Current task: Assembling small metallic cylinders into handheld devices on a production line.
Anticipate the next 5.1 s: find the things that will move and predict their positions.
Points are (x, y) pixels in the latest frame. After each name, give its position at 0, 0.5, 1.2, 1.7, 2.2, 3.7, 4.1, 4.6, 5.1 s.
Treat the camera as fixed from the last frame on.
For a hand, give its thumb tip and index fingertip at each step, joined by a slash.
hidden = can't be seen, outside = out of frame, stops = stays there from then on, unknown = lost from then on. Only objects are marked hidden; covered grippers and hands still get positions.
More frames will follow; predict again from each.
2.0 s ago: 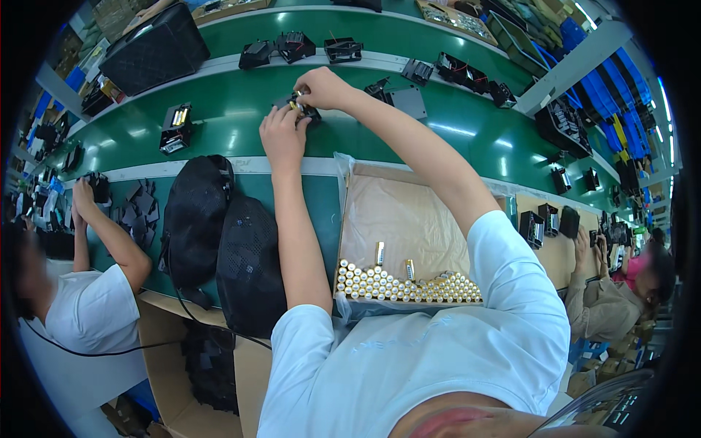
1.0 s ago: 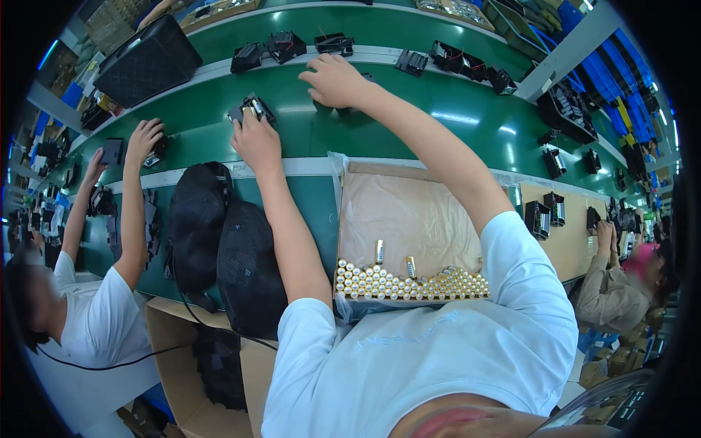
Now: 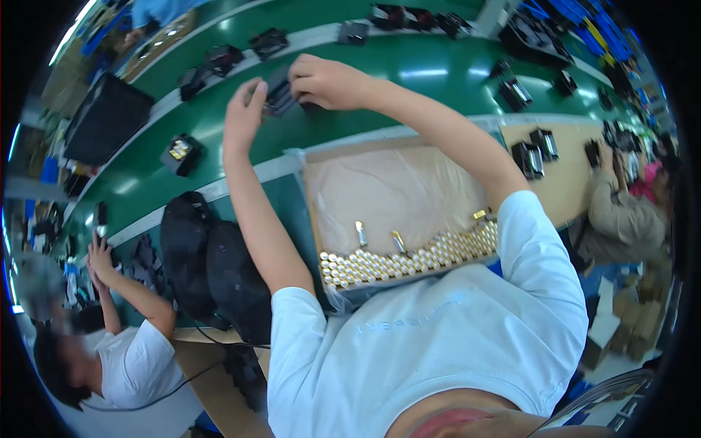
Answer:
black plastic device with battery lid: (280, 94) (373, 105) (360, 106) (337, 114) (318, 106) (236, 147) stops
black plastic device with battery lid: (513, 90) (513, 90) (513, 90) (513, 90) (513, 90) (396, 108) (350, 118) (343, 115) (329, 109)
handful of gold AA batteries: hidden hidden (429, 216) (348, 105) (335, 110) hidden (386, 107) (347, 83) (335, 97)
left hand: (262, 91)/(251, 83) (334, 88)/(328, 81) (340, 96)/(331, 78) (328, 76)/(328, 75) (323, 73)/(308, 71) (299, 86)/(288, 65) (342, 101)/(336, 84) (333, 76)/(335, 73) (325, 67)/(326, 70)
right hand: (306, 96)/(300, 92) (444, 231)/(438, 222) (420, 218)/(430, 214) (336, 88)/(353, 95) (339, 102)/(341, 92) (377, 86)/(370, 79) (378, 100)/(369, 91) (349, 79)/(347, 63) (337, 70)/(338, 63)

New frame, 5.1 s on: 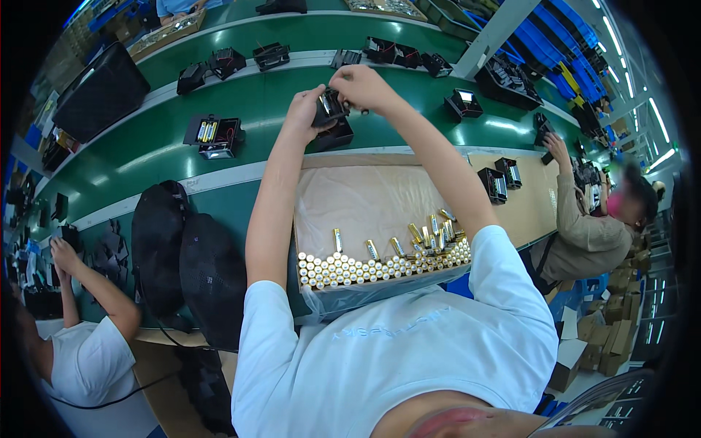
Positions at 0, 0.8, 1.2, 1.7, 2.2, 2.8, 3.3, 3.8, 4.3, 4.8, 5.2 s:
black plastic device with battery lid: (331, 115) (324, 114) (323, 114) (328, 104) (230, 133) stops
black plastic device with battery lid: (463, 104) (463, 104) (463, 104) (463, 104) (435, 120) (424, 144) (402, 129) (376, 117) (348, 111) (350, 106) (345, 109)
handful of gold AA batteries: (343, 102) (318, 101) (334, 106) (337, 99) (216, 128) stops
handful of gold AA batteries: hidden hidden hidden hidden (443, 226) (440, 225) (432, 202) (354, 104) (344, 108) (334, 103) (326, 111)
left hand: (322, 86)/(320, 90) (319, 93)/(306, 89) (334, 99)/(315, 89) (320, 105)/(302, 89) (341, 113)/(350, 90) (359, 124)/(357, 114) (349, 115)/(347, 104) (340, 98)/(336, 92) (327, 97)/(310, 90) (337, 111)/(317, 88) (320, 111)/(309, 89)
right hand: (334, 90)/(335, 84) (320, 91)/(324, 90) (317, 71)/(316, 76) (329, 91)/(330, 90) (384, 127)/(387, 121) (445, 237)/(455, 225) (425, 213)/(439, 210) (343, 114)/(353, 121) (342, 117)/(339, 103) (337, 91)/(336, 78) (338, 102)/(336, 92)

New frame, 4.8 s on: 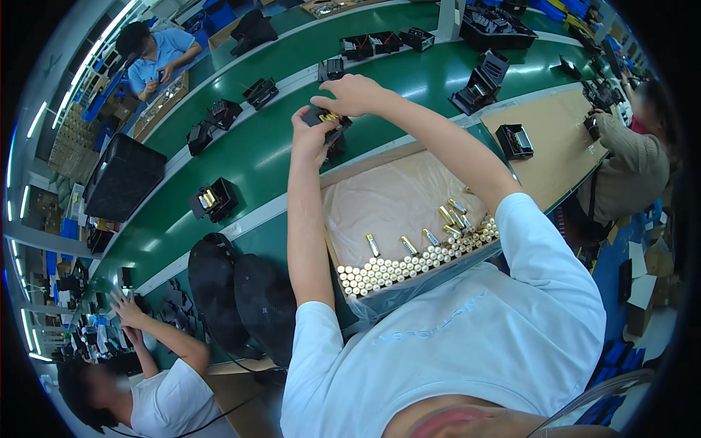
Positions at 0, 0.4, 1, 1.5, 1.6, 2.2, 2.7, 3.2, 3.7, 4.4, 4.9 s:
black plastic device with battery lid: (329, 124) (327, 127) (282, 166) stops
black plastic device with battery lid: (473, 95) (473, 95) (463, 89) (386, 130) (380, 125) (373, 122) (364, 106) (361, 123) (354, 124) (309, 131) (306, 126)
handful of gold AA batteries: (329, 116) (320, 127) (255, 164) (203, 200) stops
handful of gold AA batteries: hidden hidden (453, 212) (453, 212) (453, 212) (449, 206) (453, 200) (444, 204) (360, 113) (302, 130) (310, 120)
left hand: (334, 123)/(309, 108) (319, 128)/(301, 111) (316, 123)/(302, 106) (360, 122)/(351, 107) (353, 118)/(343, 108) (342, 111)/(341, 107) (341, 109)/(329, 96) (345, 125)/(331, 110) (343, 115)/(333, 105) (311, 111)/(304, 110) (322, 112)/(301, 107)
right hand: (327, 104)/(322, 91) (332, 113)/(328, 104) (428, 101)/(431, 99) (377, 106)/(373, 96) (399, 120)/(398, 105) (458, 222)/(467, 214) (454, 214)/(466, 209) (442, 215)/(454, 210) (352, 118)/(366, 120) (331, 124)/(324, 116) (305, 94)/(307, 90)

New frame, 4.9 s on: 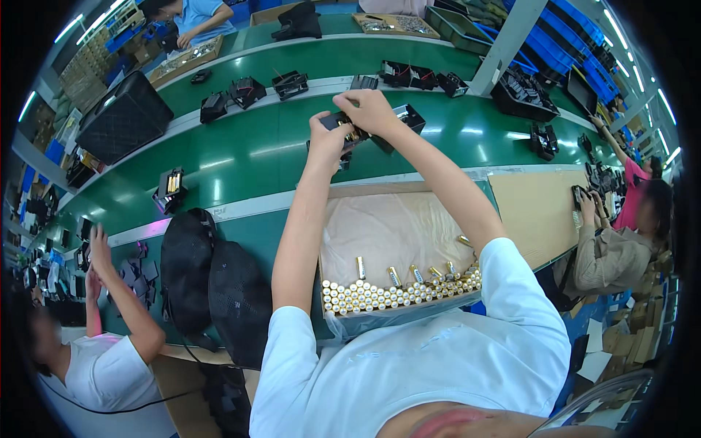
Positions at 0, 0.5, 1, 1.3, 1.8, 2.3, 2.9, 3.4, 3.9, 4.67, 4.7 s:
black plastic device with battery lid: (342, 131) (331, 124) (304, 155) stops
black plastic device with battery lid: (403, 123) (403, 123) (373, 145) (380, 154) (389, 154) (384, 153) (353, 145) (356, 142) (354, 137) stops
handful of gold AA batteries: (348, 127) (338, 122) (310, 156) stops
handful of gold AA batteries: hidden hidden hidden hidden (411, 280) (389, 148) (354, 136) (361, 133) (358, 129) stops
left hand: (349, 123)/(328, 111) (336, 129)/(314, 108) (341, 135)/(348, 114) (356, 146)/(359, 134) (364, 136)/(358, 123) (368, 131)/(368, 122) (348, 120)/(337, 116) (360, 129)/(344, 116) (360, 136)/(339, 114) (350, 130)/(338, 113) (349, 130)/(338, 113)
right hand: (340, 100)/(341, 97) (339, 112)/(341, 112) (373, 148)/(373, 142) (425, 248)/(420, 235) (415, 291)/(422, 284) (389, 149)/(398, 161) (363, 136)/(366, 136) (351, 105)/(350, 100) (363, 113)/(361, 107) (362, 112)/(361, 103) (363, 110)/(362, 101)

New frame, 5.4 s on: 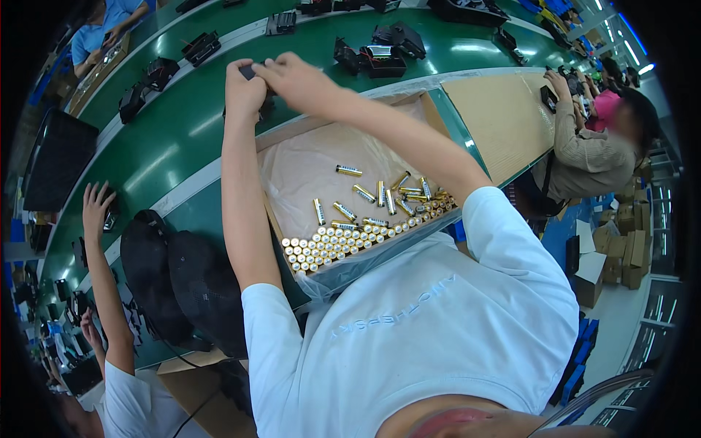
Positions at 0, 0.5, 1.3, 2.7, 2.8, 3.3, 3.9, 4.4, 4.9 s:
black plastic device with battery lid: (259, 85) (238, 117) (115, 213) stops
black plastic device with battery lid: (378, 59) (368, 60) (303, 88) (227, 91) (224, 90) (206, 99) (183, 108) (185, 117) (189, 125)
black plastic device with battery lid: (401, 38) (401, 38) (401, 38) (401, 38) (401, 38) (401, 38) (401, 38) (401, 38) (253, 113)
handful of gold AA batteries: hidden (370, 193) (357, 191) (237, 67) (236, 73) (215, 88) (192, 97) (181, 113) (141, 145)
left hand: (264, 73)/(250, 63) (240, 80)/(223, 71) (271, 92)/(265, 84) (225, 73)/(217, 74) (226, 74)/(215, 73) (222, 80)/(205, 80) (207, 95)/(182, 92) (174, 120)/(157, 123) (185, 114)/(171, 111)
right hand: (277, 80)/(260, 66) (320, 60)/(314, 45) (388, 193)/(366, 193) (244, 79)/(254, 87) (244, 85)/(255, 90) (225, 73)/(228, 75) (197, 81)/(202, 86) (205, 109)/(224, 94) (232, 116)/(233, 105)

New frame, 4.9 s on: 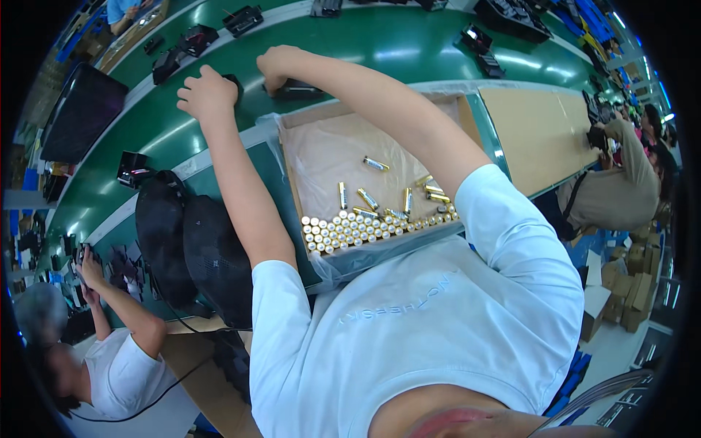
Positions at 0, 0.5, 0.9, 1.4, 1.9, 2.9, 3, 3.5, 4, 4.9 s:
black plastic device with battery lid: (227, 90) (111, 154) stops
black plastic device with battery lid: (294, 88) (337, 65) (348, 68) (338, 68) (322, 65) (305, 58) (296, 58) (260, 65) (246, 64) (243, 66)
handful of gold AA batteries: (171, 103) (108, 154) stops
handful of gold AA batteries: (432, 189) (432, 189) (432, 189) (420, 188) (334, 45) (306, 48) (296, 48) (260, 54) (245, 56) (251, 57)
left hand: (222, 80)/(207, 75) (289, 37)/(289, 33) (324, 47)/(318, 49) (322, 48)/(315, 43) (323, 44)/(318, 39) (296, 38)/(286, 37) (289, 38)/(280, 38) (268, 49)/(243, 46) (252, 57)/(227, 51) (260, 57)/(237, 47)
right hand: (269, 89)/(271, 78) (311, 63)/(303, 43) (418, 156)/(410, 131) (424, 192)/(418, 183) (348, 54)/(335, 54) (313, 42)/(311, 33) (313, 47)/(309, 37) (289, 105)/(283, 104) (280, 110)/(282, 108) (259, 51)/(261, 58)

